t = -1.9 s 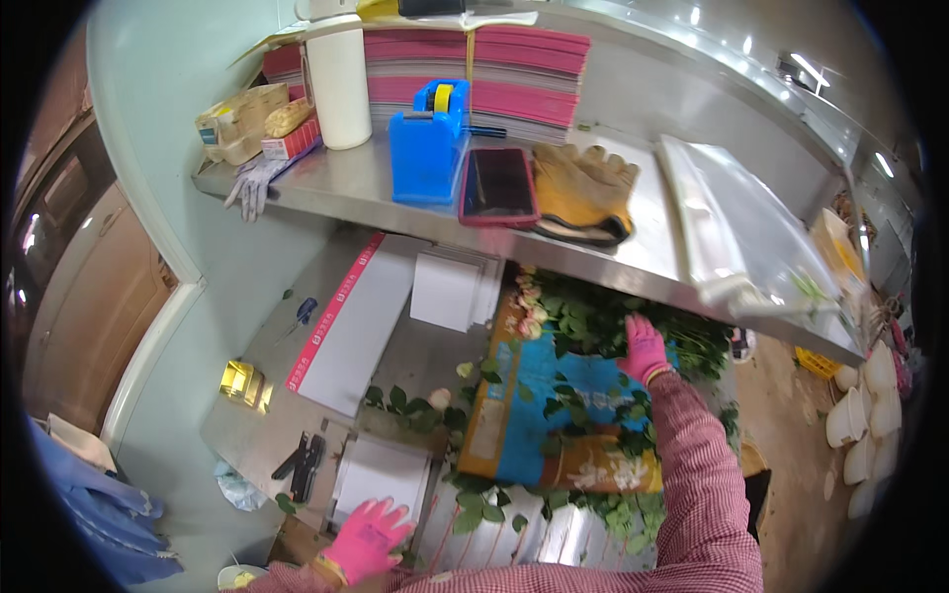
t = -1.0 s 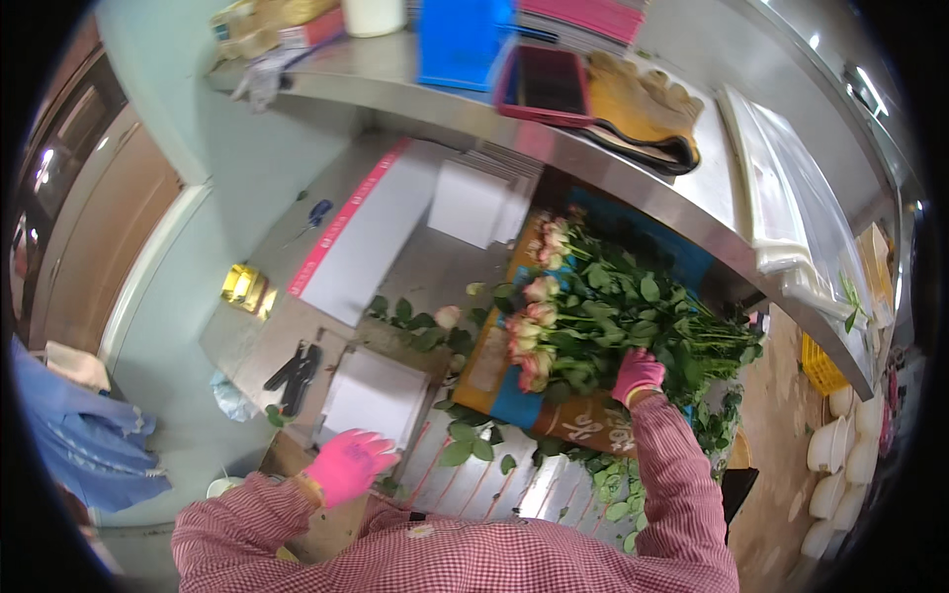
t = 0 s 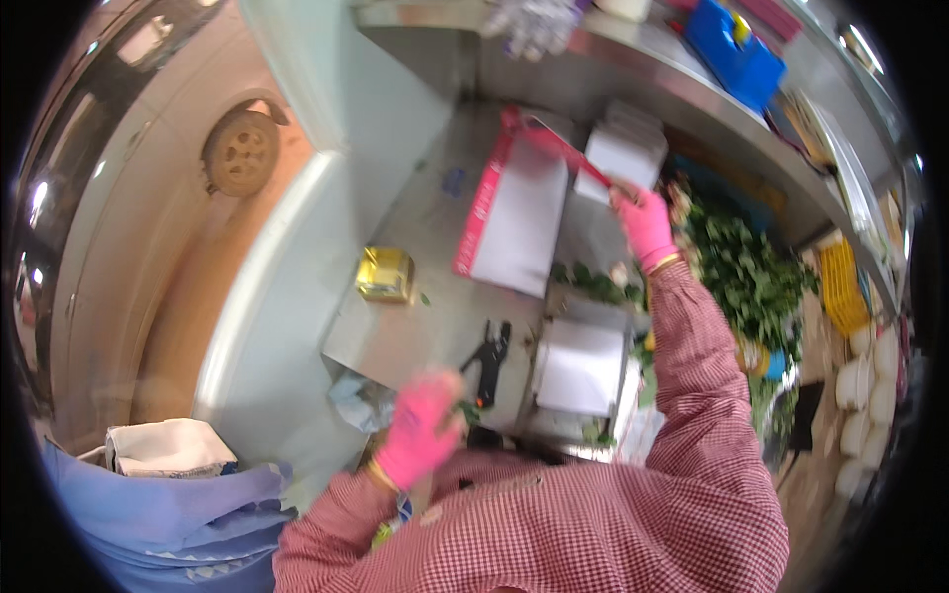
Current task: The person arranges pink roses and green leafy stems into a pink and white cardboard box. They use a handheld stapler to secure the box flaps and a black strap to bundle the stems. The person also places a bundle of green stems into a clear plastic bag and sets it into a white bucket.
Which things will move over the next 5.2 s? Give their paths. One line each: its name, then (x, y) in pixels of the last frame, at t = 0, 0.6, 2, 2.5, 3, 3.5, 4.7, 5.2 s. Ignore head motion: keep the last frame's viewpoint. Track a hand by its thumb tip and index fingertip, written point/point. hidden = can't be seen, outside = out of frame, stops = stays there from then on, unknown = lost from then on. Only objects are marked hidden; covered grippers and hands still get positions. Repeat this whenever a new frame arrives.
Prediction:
pink and white cardboard wrapper: (571, 156) (623, 322) (604, 348) (589, 360) (601, 360) (609, 359) (604, 363) (597, 362)
white paper sheet: (618, 163) (618, 163) (612, 155) (700, 257) (605, 364) (613, 353) (607, 360) (609, 344)
small bunch of pink roses: hidden hidden hidden hidden hidden (713, 314) (816, 253) (588, 389)
left hand: (459, 419)/(458, 379) (603, 421)/(611, 398) (570, 389)/(586, 354) (569, 398)/(580, 362) (572, 400)/(588, 358) (581, 389)/(596, 360) (577, 390)/(596, 361) (568, 390)/(593, 365)
right hand: (610, 199)/(605, 187) (657, 434)/(656, 419) (625, 172)/(638, 176) (712, 279)/(707, 262) (623, 388)/(629, 386) (728, 318)/(724, 308) (823, 277)/(821, 266) (603, 396)/(594, 379)

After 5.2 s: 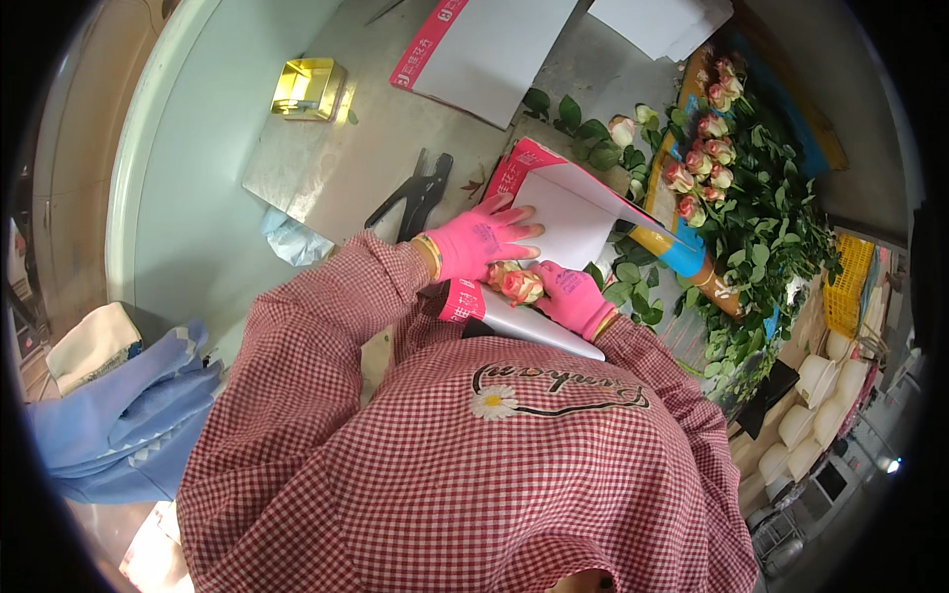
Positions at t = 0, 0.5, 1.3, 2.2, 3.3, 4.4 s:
small bunch of pink roses: (515, 282) (502, 286) (501, 263) (500, 273) stops
small bunch of pink roses: hidden (684, 202) (690, 179) (514, 238) (512, 246) (515, 239)
small bunch of pink roses: hidden hidden hidden (701, 185) (857, 295) (532, 198)
left hand: (489, 273)/(531, 251) (488, 283)/(498, 270) (508, 270)/(511, 251) (507, 266)/(516, 197) (509, 269)/(527, 236) (508, 259)/(534, 229)
right hand: (533, 298)/(527, 270) (525, 302)/(526, 277) (684, 199)/(689, 197) (535, 258)/(539, 240) (838, 299)/(849, 284) (557, 208)/(558, 200)

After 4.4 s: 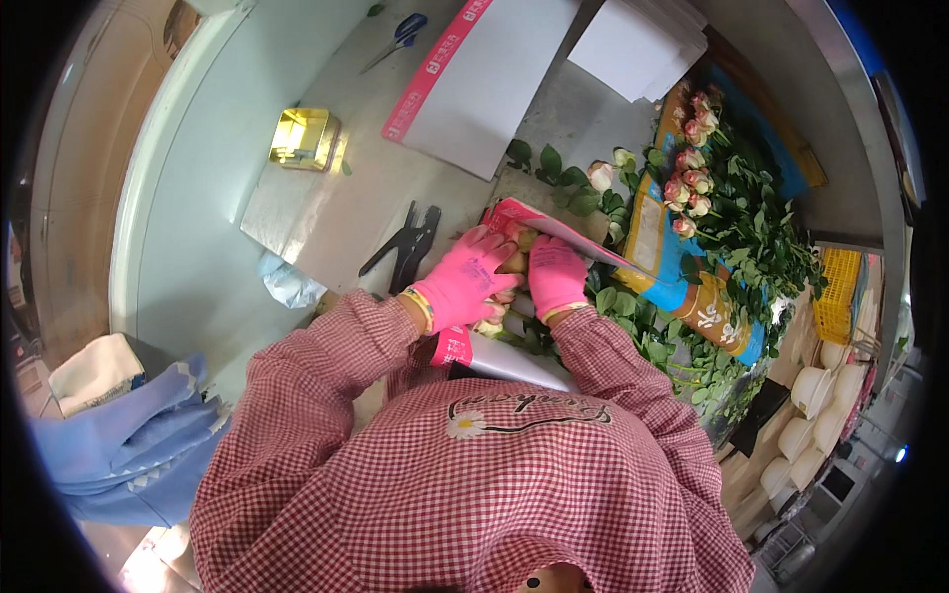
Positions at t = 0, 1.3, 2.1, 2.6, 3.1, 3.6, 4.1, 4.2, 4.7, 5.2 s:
pink and white cardboard wrapper: (526, 289) (527, 283) (534, 291) (534, 294) (531, 285) (527, 299) (528, 293) (528, 289) (535, 292) (544, 280)
white paper sheet: (621, 52) (623, 303) (551, 294) (549, 294) (552, 274) (549, 280) (549, 274) (554, 275) (562, 283) (569, 273)
small bunch of pink roses: (519, 246) (546, 233) hidden hidden hidden hidden hidden hidden hidden hidden
small bunch of pink roses: hidden (713, 188) (688, 192) (775, 227) (535, 337) (496, 333) (506, 319) (503, 317) (506, 315) (511, 303)
small bunch of pink roses: hidden hidden hidden hidden hidden hidden (676, 220) (676, 220) (697, 230) (708, 202)
left hand: (498, 303)/(522, 275) (512, 269)/(531, 244) (513, 317)/(543, 291) (509, 320)/(542, 295) (496, 320)/(533, 302) (481, 331)/(507, 322) (497, 331)/(524, 288) (503, 328)/(522, 292) (515, 316)/(521, 295) (521, 304)/(527, 282)
right hand: (543, 253)/(544, 245) (652, 319)/(643, 307) (714, 211)/(719, 197) (797, 222)/(789, 210) (563, 351)/(554, 323) (557, 332)/(554, 311) (529, 329)/(529, 309) (528, 329)/(529, 313) (698, 243)/(699, 230) (706, 215)/(709, 207)

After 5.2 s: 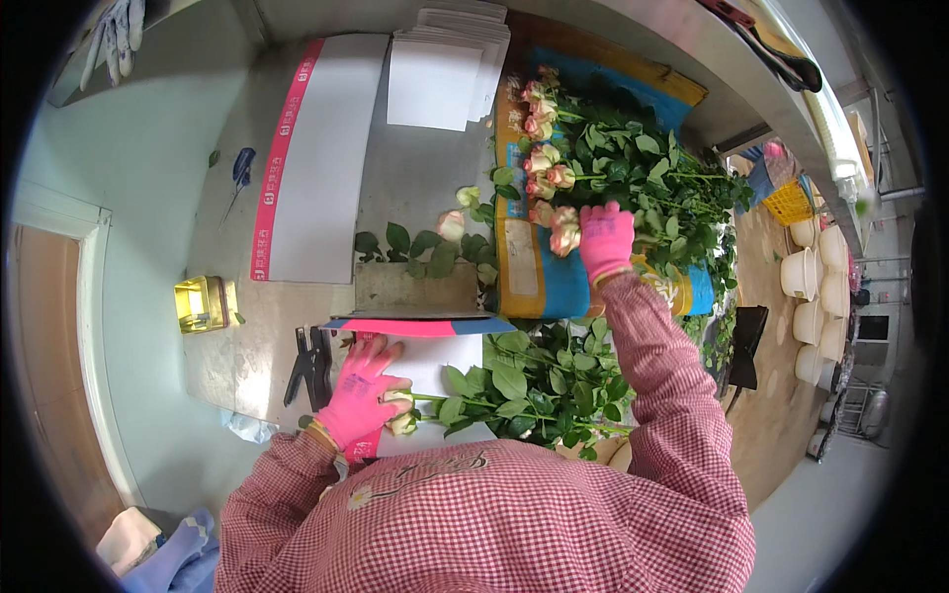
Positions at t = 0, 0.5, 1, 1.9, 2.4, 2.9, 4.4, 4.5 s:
pink and white cardboard wrapper: (418, 382) (418, 397) (404, 401) (410, 401) (401, 392) (403, 375) (402, 394) (396, 399)
white paper sheet: (434, 371) (432, 378) (413, 369) hidden hidden hidden hidden hidden
white paper sheet: (432, 85) (432, 85) (432, 85) (432, 85) (432, 85) (426, 95) (404, 404) (403, 398)
small bunch of pink roses: (400, 411) (401, 423) (406, 431) (406, 431) (406, 431) (406, 431) hidden hidden
small bunch of pink roses: (560, 228) (692, 273) (370, 437) (353, 400) (333, 397) hidden hidden hidden
left hand: (404, 412)/(404, 390) (402, 424)/(404, 403) (395, 421)/(379, 368) (397, 430)/(393, 400) (383, 397)/(394, 383) (383, 379)/(394, 371) (394, 424)/(417, 387) (394, 422)/(417, 386)
right hand: (583, 229)/(584, 219) (669, 268)/(669, 243) (434, 410)/(416, 389) (425, 363)/(420, 350) (394, 363)/(394, 340) (448, 111)/(486, 111) (435, 464)/(410, 427) (427, 457)/(405, 427)

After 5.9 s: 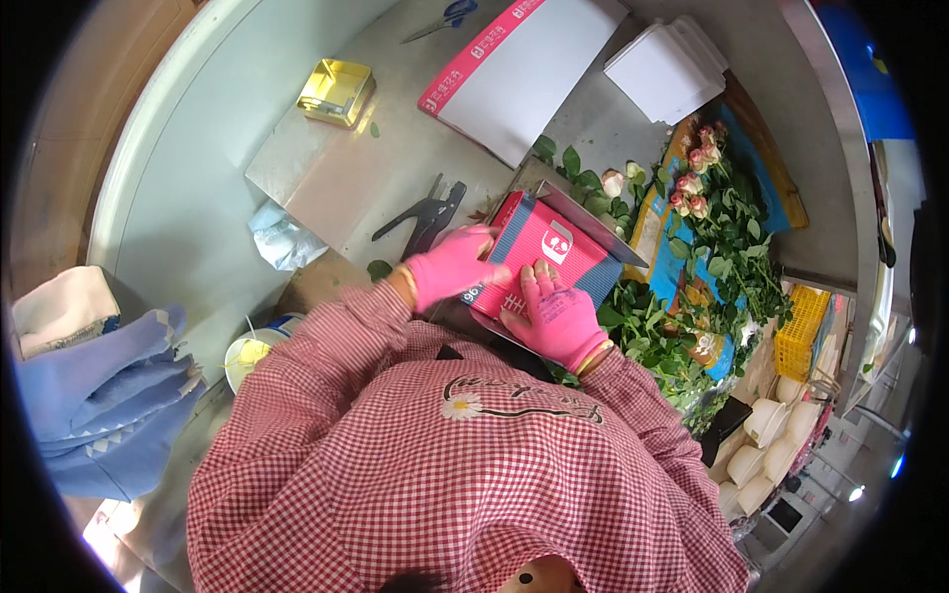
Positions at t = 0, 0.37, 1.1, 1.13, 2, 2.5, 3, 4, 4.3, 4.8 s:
pink and white cardboard wrapper: (546, 267) (539, 272) (554, 266) (555, 265) (572, 274) (578, 272) (567, 262) (659, 365) (674, 380) (686, 390)
black handheld stapler: (427, 218) (427, 218) (447, 268) (448, 264) (622, 316) (591, 322) (588, 418) (675, 466) (726, 390) (707, 321)
left hand: (499, 271)/(500, 259) (488, 270)/(481, 243) (418, 277)/(448, 244) (418, 274)/(446, 245) (536, 347)/(583, 305) (537, 340)/(582, 309) (551, 222)/(547, 211) (668, 336)/(665, 316) (699, 363)/(697, 353) (706, 364)/(706, 360)
right hand: (509, 311)/(530, 267) (514, 270)/(519, 226) (524, 247)/(532, 200) (524, 246)/(532, 200) (622, 357)/(635, 316) (619, 351)/(620, 325) (597, 441)/(587, 426) (680, 479)/(676, 471) (731, 411)/(739, 389) (716, 359)/(716, 349)

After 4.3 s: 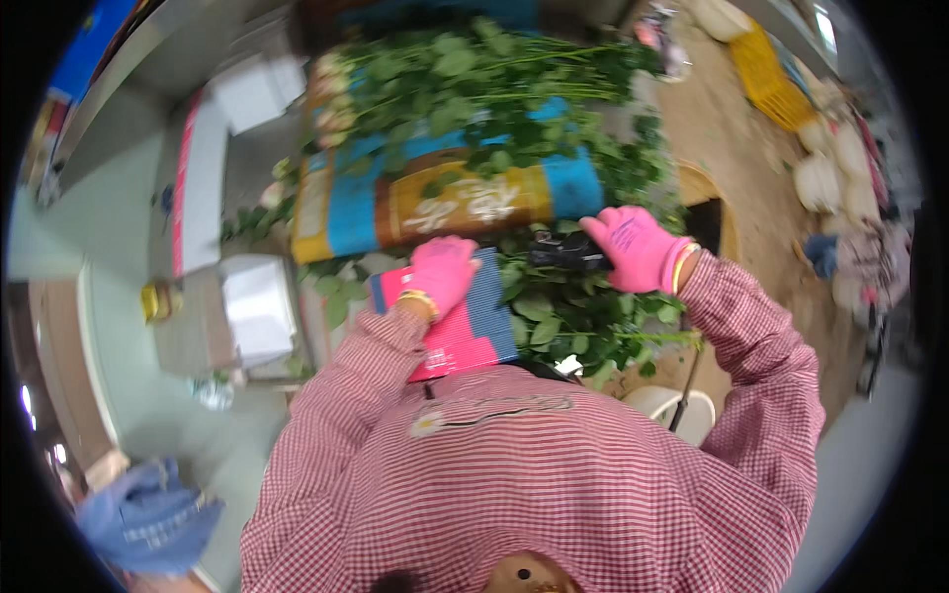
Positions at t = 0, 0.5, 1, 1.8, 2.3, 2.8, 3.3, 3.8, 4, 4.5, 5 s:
pink and white cardboard wrapper: (445, 314) (438, 326) (426, 307) (428, 309) (419, 280) (420, 285) (416, 271) (420, 288) (425, 288) (440, 336) (440, 336)
black handheld stapler: (571, 252) (431, 209) (520, 281) (506, 396) (529, 389) (524, 387) (513, 379) (496, 371) (524, 377) (351, 338) (213, 474)
left hand: (474, 263)/(467, 251) (471, 259)/(468, 253) (483, 354)/(491, 335) (466, 379)/(467, 376) (458, 322)/(463, 295) (463, 331)/(472, 319) (460, 326)/(457, 325) (460, 364)/(458, 361) (453, 381)/(454, 376) (307, 279)/(371, 270) (191, 457)/(215, 443)
right hand: (604, 275)/(587, 233) (508, 229)/(500, 218) (548, 298)/(549, 281) (494, 418)/(505, 414) (519, 415)/(522, 408) (514, 408)/(523, 399) (499, 398)/(509, 390) (487, 397)/(500, 377) (517, 402)/(519, 380) (385, 415)/(369, 336) (197, 437)/(184, 402)

